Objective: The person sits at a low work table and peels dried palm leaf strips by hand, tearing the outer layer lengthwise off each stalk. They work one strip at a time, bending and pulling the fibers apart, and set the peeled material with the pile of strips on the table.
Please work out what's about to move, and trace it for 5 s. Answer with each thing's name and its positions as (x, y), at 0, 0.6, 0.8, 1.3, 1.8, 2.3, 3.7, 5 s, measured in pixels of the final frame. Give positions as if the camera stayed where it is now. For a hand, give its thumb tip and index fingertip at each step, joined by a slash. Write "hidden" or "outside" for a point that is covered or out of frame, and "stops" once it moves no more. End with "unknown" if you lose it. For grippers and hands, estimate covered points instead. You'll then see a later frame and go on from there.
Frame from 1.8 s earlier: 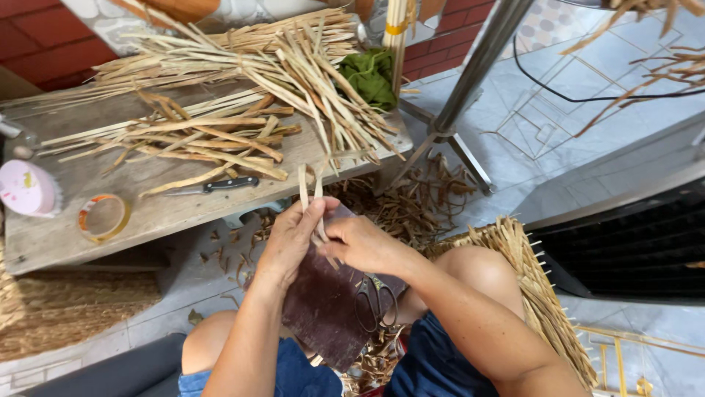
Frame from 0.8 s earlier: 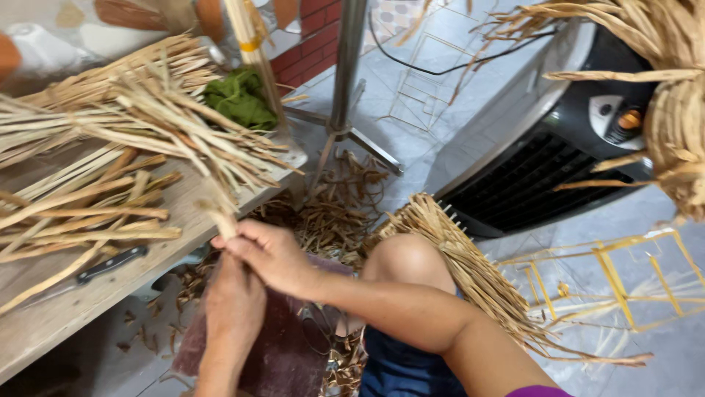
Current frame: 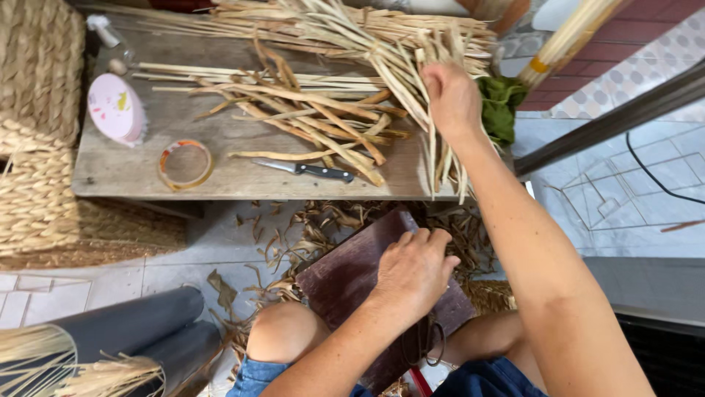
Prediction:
long tan palm leaf strip: (317, 101) (298, 77) (326, 72) (480, 254) (493, 250) (491, 257) (482, 261) (478, 237)
left hand: (454, 263)/(444, 243) (445, 250)/(436, 241) (439, 226)/(437, 211) (468, 257)/(454, 252) (480, 258)/(475, 248) (481, 264)/(475, 255) (474, 261)/(467, 256) (458, 247)/(451, 219)
right hand: (428, 80)/(429, 67) (376, 105)/(377, 99) (419, 88)/(420, 82) (498, 254)/(498, 236) (498, 259)/(511, 250) (488, 261)/(501, 252) (482, 260)/(487, 252) (493, 235)/(490, 231)

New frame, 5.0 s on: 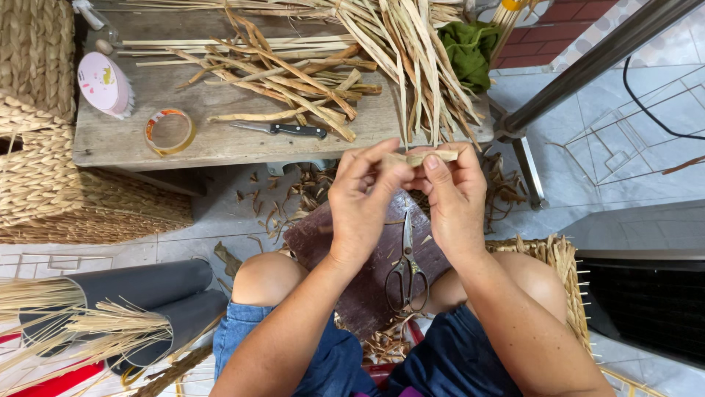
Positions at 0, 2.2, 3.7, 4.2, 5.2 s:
long tan palm leaf strip: (416, 159) (345, 159) (404, 159) stops
right hand: (435, 159)/(435, 157) (389, 166)/(397, 163) (423, 154)/(427, 153) (413, 158)/(417, 154) (423, 156)/(430, 156)

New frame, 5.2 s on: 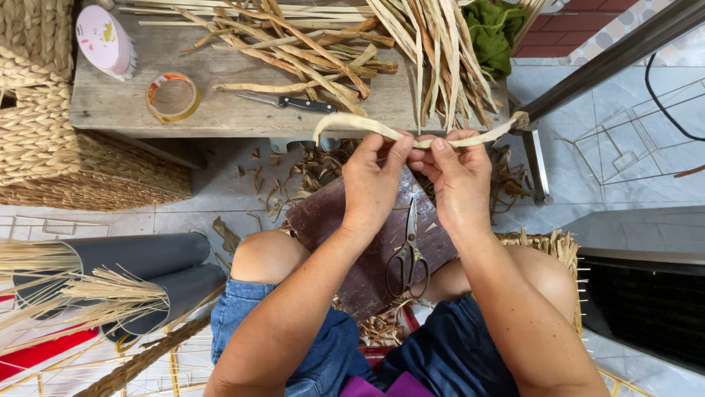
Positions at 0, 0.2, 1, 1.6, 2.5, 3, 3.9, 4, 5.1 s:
long tan palm leaf strip: (421, 143) (418, 141) (421, 143) (421, 146) (423, 153) (353, 152) outside outside hidden
orange-brown palm leaf strip: (323, 53) (323, 53) (323, 53) (323, 53) (323, 53) (323, 53) (323, 53) (323, 53) (459, 156)
left hand: (402, 136)/(402, 133) (395, 134)/(399, 135) (396, 135)/(400, 137) (388, 134)/(390, 146) (410, 143)/(422, 156) (343, 101)/(359, 105) (416, 131)/(411, 113) (414, 126)/(411, 110) (431, 167)/(425, 148)
right hand: (441, 140)/(447, 140) (441, 141)/(447, 139) (441, 140)/(443, 139) (459, 138)/(455, 139) (427, 176)/(421, 178) (400, 237)/(407, 233) outside (381, 33)/(385, 26) (467, 158)/(467, 139)

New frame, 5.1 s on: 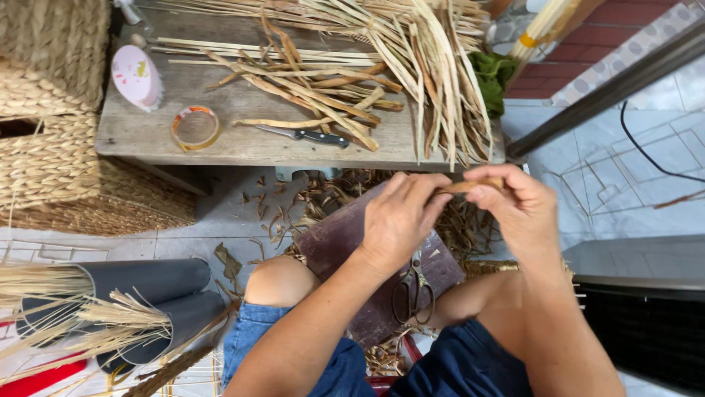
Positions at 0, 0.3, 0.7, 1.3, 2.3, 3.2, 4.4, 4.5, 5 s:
orange-brown palm leaf strip: (463, 186) (447, 181) (449, 183) (439, 185) (432, 198) (428, 194) (422, 183) stops
left hand: (445, 195)/(442, 178) (444, 193)/(437, 180) (462, 193)/(457, 183) (451, 190)/(445, 180) (447, 200)/(443, 191) (441, 188)/(437, 184) (425, 174)/(432, 172) (418, 169)/(428, 170) (411, 166)/(420, 165)
right hand: (476, 187)/(475, 171) (474, 187)/(479, 174) (472, 189)/(481, 183) (461, 187)/(470, 180) (455, 198)/(465, 193) (451, 195)/(454, 178) (442, 184)/(447, 177) (452, 180)/(453, 176) (468, 176)/(468, 171)

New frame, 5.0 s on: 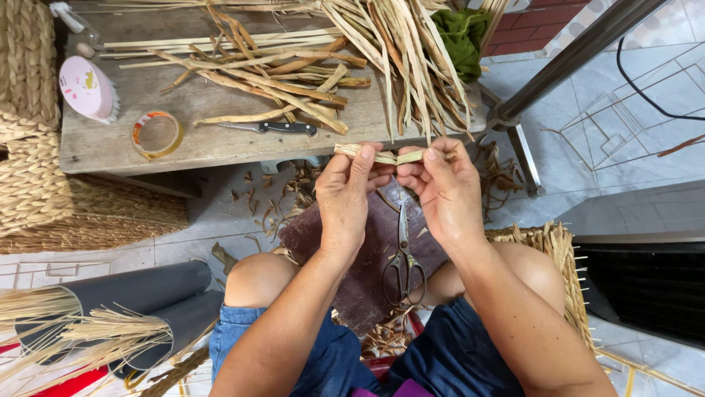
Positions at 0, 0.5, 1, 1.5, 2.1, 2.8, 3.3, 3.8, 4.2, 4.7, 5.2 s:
orange-brown palm leaf strip: (397, 159) (394, 160) (394, 164) (392, 161) (394, 164) (393, 165) (399, 163) (398, 169) (394, 170) (392, 175) (408, 178)
left hand: (366, 150)/(379, 148) (369, 156)/(376, 151) (372, 153)/(380, 154) (378, 154)/(380, 153) (380, 155)/(383, 157) (378, 156)/(381, 155) (386, 160)/(379, 152) (370, 155)/(370, 154) (372, 156)/(373, 157) (357, 150)/(360, 153) (409, 206)/(408, 168)
right hand: (430, 153)/(430, 147) (420, 155)/(419, 153) (398, 166)/(407, 157) (423, 155)/(424, 154) (426, 153)/(427, 151) (423, 155)/(420, 153) (413, 158)/(416, 156) (416, 159)/(420, 156) (421, 156)/(424, 154) (438, 149)/(442, 148) (405, 185)/(398, 181)

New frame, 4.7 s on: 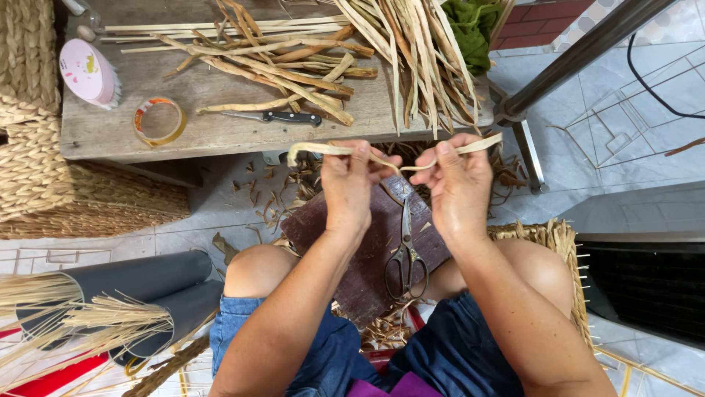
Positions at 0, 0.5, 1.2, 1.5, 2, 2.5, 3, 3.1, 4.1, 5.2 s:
orange-brown palm leaf strip: (399, 168) (414, 171) (363, 132) (435, 22) outside hidden hidden hidden hidden hidden
brown dried palm stalk: hidden hidden hidden hidden hidden (301, 61) (403, 185) (409, 183) (418, 164) (413, 168)
left hand: (363, 141)/(366, 145) (415, 199)/(414, 161) (376, 128)/(384, 129) (385, 129)/(373, 110) (395, 140)/(393, 124) (361, 125)/(358, 110) (407, 167)/(396, 154) (409, 169)/(399, 156) (412, 175)/(406, 163) (411, 172)/(400, 167)
right hand: (447, 142)/(450, 142) (411, 178)/(404, 174) (381, 189)/(371, 182) (438, 35)/(430, 33) (351, 42)/(351, 31) (363, 54)/(362, 48) (431, 161)/(436, 138) (433, 163)/(439, 142) (422, 169)/(431, 161) (419, 170)/(423, 165)

